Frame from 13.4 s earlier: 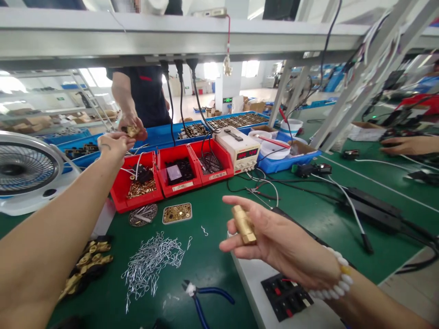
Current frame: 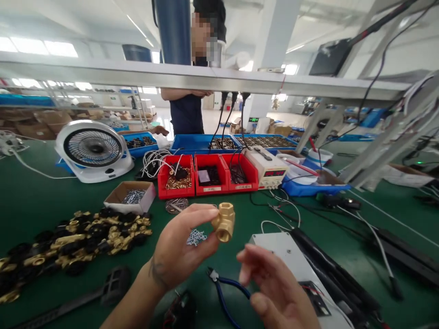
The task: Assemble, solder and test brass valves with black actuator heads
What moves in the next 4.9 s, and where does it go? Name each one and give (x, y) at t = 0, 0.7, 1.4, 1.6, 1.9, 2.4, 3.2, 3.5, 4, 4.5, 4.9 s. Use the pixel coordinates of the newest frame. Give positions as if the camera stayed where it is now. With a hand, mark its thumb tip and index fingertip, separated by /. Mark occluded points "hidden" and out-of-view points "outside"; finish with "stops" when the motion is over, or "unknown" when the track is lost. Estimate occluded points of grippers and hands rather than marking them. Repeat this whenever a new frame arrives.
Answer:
bare brass valve body: (224, 222) (225, 227) (209, 213) (209, 211) (212, 209) (217, 227) (211, 202) (211, 196) (217, 198) (230, 196) (240, 194)
left hand: (218, 231)/(221, 214) (211, 225)/(221, 210) (210, 207)/(210, 205) (211, 207)/(210, 206) (213, 223)/(215, 200) (217, 253)/(226, 213) (206, 208)/(210, 196) (203, 198)/(205, 198) (213, 195)/(213, 197) (224, 195)/(224, 195) (228, 199)/(234, 192)

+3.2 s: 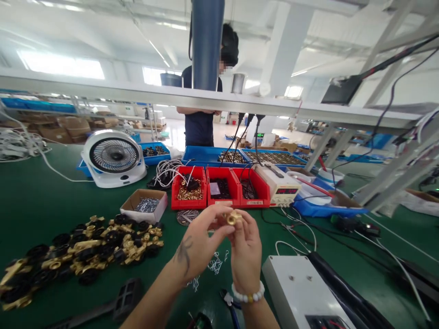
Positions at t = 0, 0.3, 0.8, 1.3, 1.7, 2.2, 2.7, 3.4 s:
bare brass valve body: (234, 219) (229, 212) (237, 215) (249, 213) (260, 212) (258, 212) (255, 212) (234, 211)
left hand: (230, 225)/(234, 213) (222, 213)/(223, 213) (233, 211)/(231, 213) (245, 212)/(242, 212) (248, 217)/(253, 210) (247, 217)/(251, 209) (241, 213)/(248, 208) (237, 206)/(237, 208)
right hand: (239, 219)/(235, 213) (232, 211)/(233, 211) (232, 219)/(239, 215) (245, 216)/(252, 215) (255, 215)/(265, 214) (257, 213)/(265, 214) (255, 213)/(262, 214) (235, 217)/(235, 211)

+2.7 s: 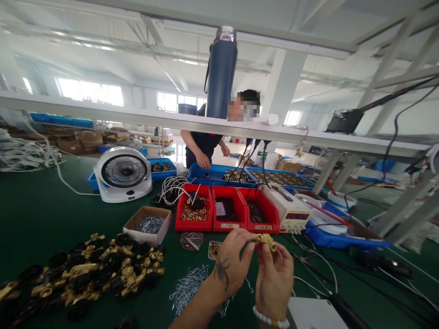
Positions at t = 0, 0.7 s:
bare brass valve body: (267, 242) (243, 239)
left hand: (252, 242)/(259, 237) (247, 234)/(246, 235)
right hand: (267, 244)/(273, 244) (245, 246)/(244, 239)

